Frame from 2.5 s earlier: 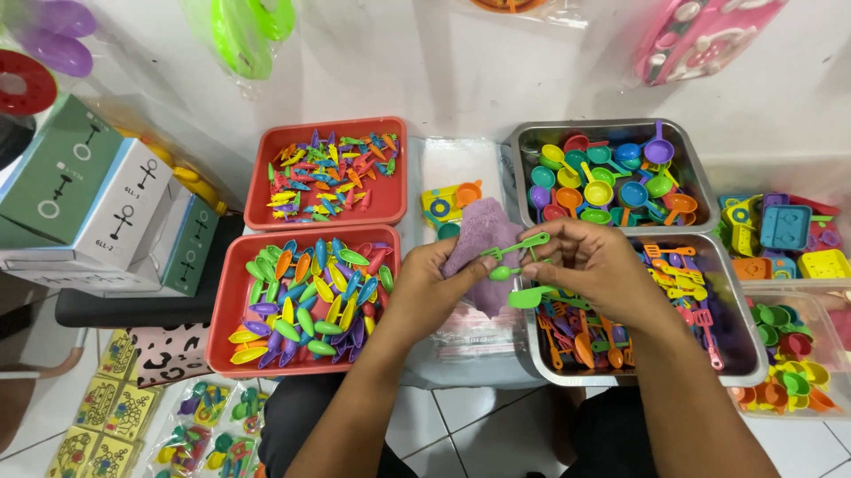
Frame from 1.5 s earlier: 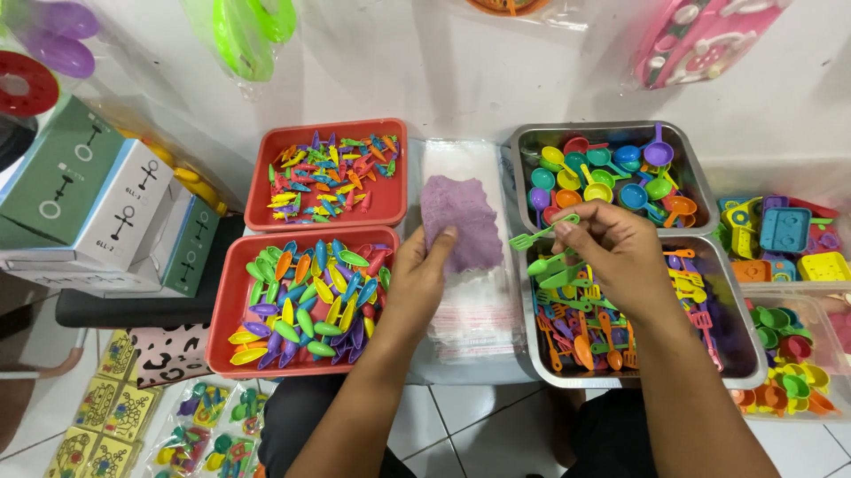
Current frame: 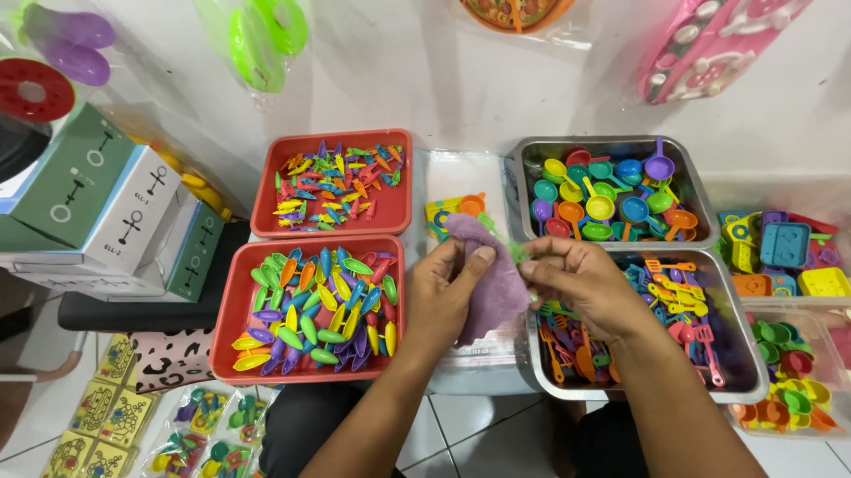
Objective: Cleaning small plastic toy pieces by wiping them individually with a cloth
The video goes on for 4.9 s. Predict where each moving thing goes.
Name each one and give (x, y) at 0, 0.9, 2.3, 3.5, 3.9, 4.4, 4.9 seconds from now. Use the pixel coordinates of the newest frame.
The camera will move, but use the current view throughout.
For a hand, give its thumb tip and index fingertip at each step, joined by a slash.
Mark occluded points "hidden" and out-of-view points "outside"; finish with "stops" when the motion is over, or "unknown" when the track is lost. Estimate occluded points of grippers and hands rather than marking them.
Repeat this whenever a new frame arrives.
purple cloth: (487, 281) (495, 291) (472, 271) (482, 263) (491, 254) (495, 250) (503, 262)
green toy utensil set: (516, 252) (512, 243) (513, 238) (507, 218) (512, 208) (522, 201) (522, 209)
left hand: (490, 251)/(489, 264) (503, 256)/(496, 255) (500, 258)/(486, 256) (452, 250)/(482, 245) (472, 240)/(491, 242) (465, 252)/(492, 244) (488, 245)/(489, 235)
right hand: (530, 265)/(519, 254) (526, 266)/(525, 259) (526, 265)/(524, 252) (528, 250)/(519, 237) (540, 238)/(528, 230) (531, 244)/(528, 235) (523, 274)/(523, 278)

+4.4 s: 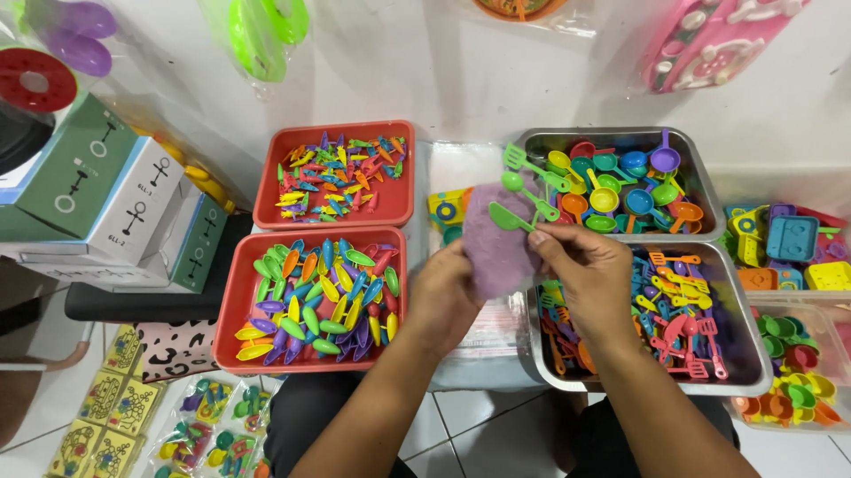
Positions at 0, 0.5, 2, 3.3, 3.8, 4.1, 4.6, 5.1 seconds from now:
purple cloth: (497, 244) (506, 257) (371, 220) (482, 291) (489, 283) (473, 296) (471, 282) (501, 266)
green toy utensil set: (525, 194) (525, 203) (497, 317) hidden hidden hidden hidden hidden
left hand: (467, 246)/(495, 239) (490, 239)/(491, 229) (299, 199)/(366, 181) (470, 273)/(471, 226) (472, 282)/(463, 240) (474, 277)/(463, 240) (472, 270)/(416, 193) (477, 281)/(475, 247)
right hand: (534, 238)/(531, 229) (525, 269)/(525, 273) (486, 304)/(483, 299) (502, 269)/(501, 264) (523, 244)/(523, 245) (506, 259)/(494, 256) (500, 259)/(491, 265) (521, 287)/(510, 234)

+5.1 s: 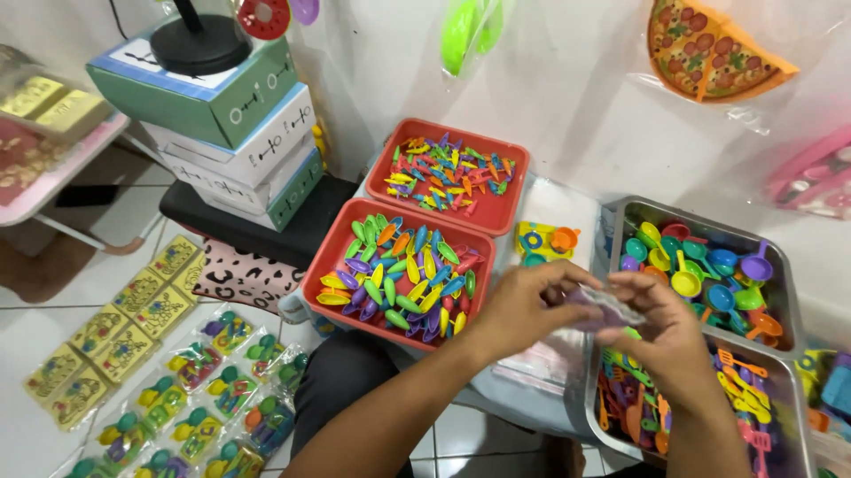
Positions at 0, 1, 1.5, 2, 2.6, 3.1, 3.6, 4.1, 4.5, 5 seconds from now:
purple cloth: (605, 309) (677, 291) (656, 297) (667, 307) (616, 313) (577, 282) (594, 316) (595, 312) (594, 329) (624, 328)
small blue toy piece: hidden hidden hidden (431, 150) (597, 283) (588, 290) (591, 295) (600, 292) (602, 294) (604, 298)
left hand: (588, 314)/(596, 283) (441, 194)/(442, 180) (455, 170)/(450, 148) (442, 164)/(444, 152) (601, 298)/(601, 289) (584, 299)/(584, 286) (586, 305)/(589, 284) (589, 298)/(591, 288) (592, 301)/(595, 296) (609, 307)/(624, 305)
right hand: (610, 336)/(614, 284) (701, 286)/(702, 273) (676, 291)/(676, 278) (671, 293)/(678, 285) (715, 325)/(621, 297) (598, 310)/(591, 279) (605, 314)/(609, 299) (624, 303)/(608, 288) (597, 318)/(597, 300) (624, 309)/(618, 314)

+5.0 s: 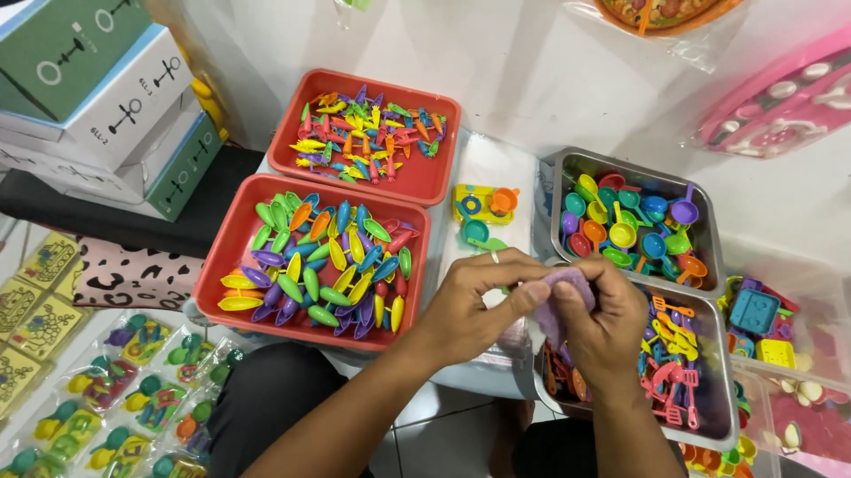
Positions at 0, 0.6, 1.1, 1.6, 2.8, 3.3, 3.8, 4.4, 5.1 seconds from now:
purple cloth: (561, 300) (544, 303) (539, 307) (546, 317) (542, 297) (546, 276) (630, 259) (603, 251) (583, 253)
small blue toy piece: (540, 270) (543, 274) (539, 275) (536, 275) (549, 258) (533, 242) (514, 250) (493, 259) (493, 259)
left hand: (546, 286)/(561, 282) (531, 277)/(543, 267) (527, 281)/(538, 272) (528, 293)/(538, 266) (535, 279)/(539, 251) (528, 269)/(532, 248) (474, 275)/(483, 279) (373, 238)/(389, 217) (339, 279)/(344, 241)
right hand: (561, 280)/(554, 284) (540, 290)/(556, 289) (539, 283)/(539, 291) (549, 278)/(549, 282) (557, 280)/(545, 282) (559, 265)/(548, 261) (699, 246)/(652, 224) (626, 243)/(620, 239) (599, 246)/(596, 235)

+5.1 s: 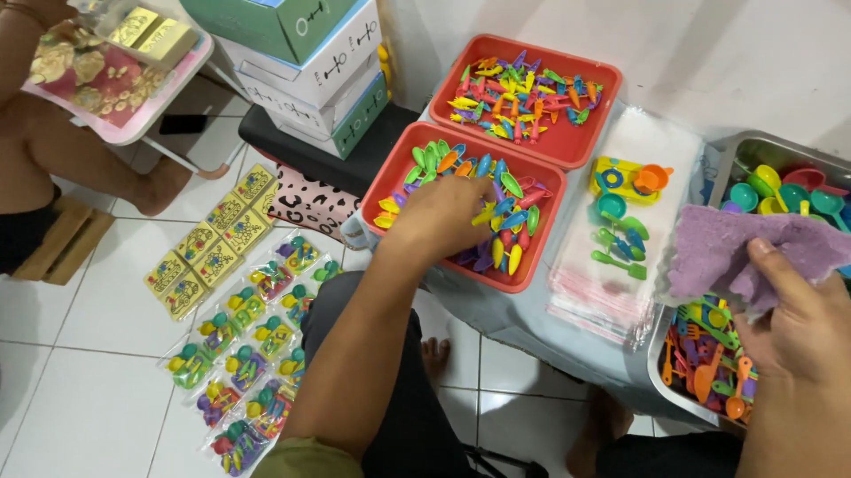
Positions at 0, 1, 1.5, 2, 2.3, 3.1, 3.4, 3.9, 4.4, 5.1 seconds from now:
purple cloth: (745, 255) (691, 265) (678, 273) (689, 281) (691, 293) (690, 296) (698, 301) (725, 262) (706, 271) (723, 273)
small yellow toy piece: (483, 215) (680, 248) (667, 248) (680, 258) (695, 260) (689, 259) (688, 255) (677, 231) (704, 245) hidden
left hand: (474, 233)/(483, 202) (684, 268)/(690, 247) (656, 266)/(690, 234) (674, 273)/(701, 235) (700, 269)/(705, 229) (664, 271)/(702, 240) (669, 267)/(708, 231) (662, 247)/(668, 219) (704, 270)/(686, 253) (682, 264)/(732, 241)
right hand: (769, 249)/(769, 237) (699, 275)/(695, 259) (688, 282)/(681, 285) (695, 291)/(696, 270) (684, 297)/(700, 287) (702, 282)/(689, 282) (709, 293)/(698, 291) (770, 264)/(748, 268) (731, 262)/(714, 262) (769, 264)/(716, 260)

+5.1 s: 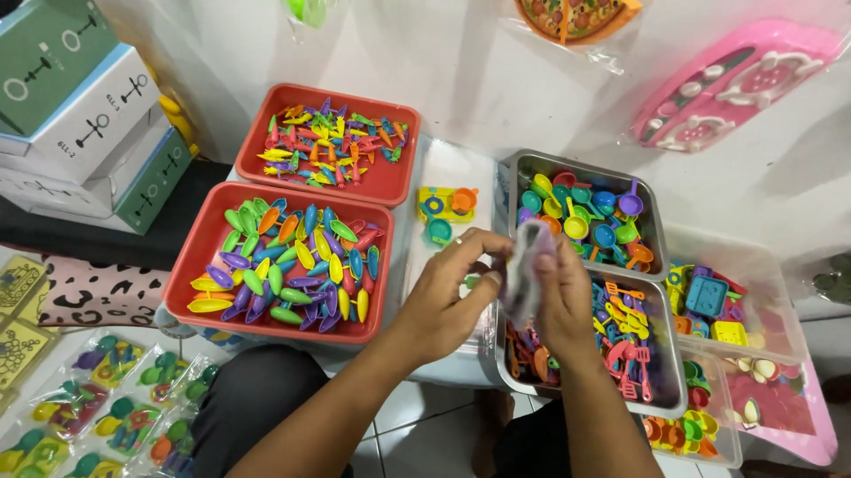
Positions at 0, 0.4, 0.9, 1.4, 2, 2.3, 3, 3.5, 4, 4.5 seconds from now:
purple cloth: (525, 271) (520, 277) (527, 275) (559, 239) (510, 254) (526, 275) (507, 261) (499, 264) (518, 296) (560, 249)
small yellow toy piece: hidden hidden (487, 262) (476, 266) (465, 270) stops
left hand: (490, 275)/(519, 247) (505, 282)/(510, 267) (504, 278)/(501, 253) (454, 252)/(462, 214) (492, 250)/(484, 224) (509, 279)/(498, 218) (497, 256)/(496, 246) (504, 254)/(487, 240) (505, 292)/(495, 281) (449, 265)/(455, 255)
right hand: (551, 256)/(518, 260) (539, 254)/(519, 286) (548, 245)/(528, 265) (589, 223)/(574, 214) (529, 247)/(531, 247) (510, 290)/(527, 232) (517, 270)/(527, 258) (529, 259)/(524, 250) (534, 265)/(534, 260) (589, 230)/(587, 229)

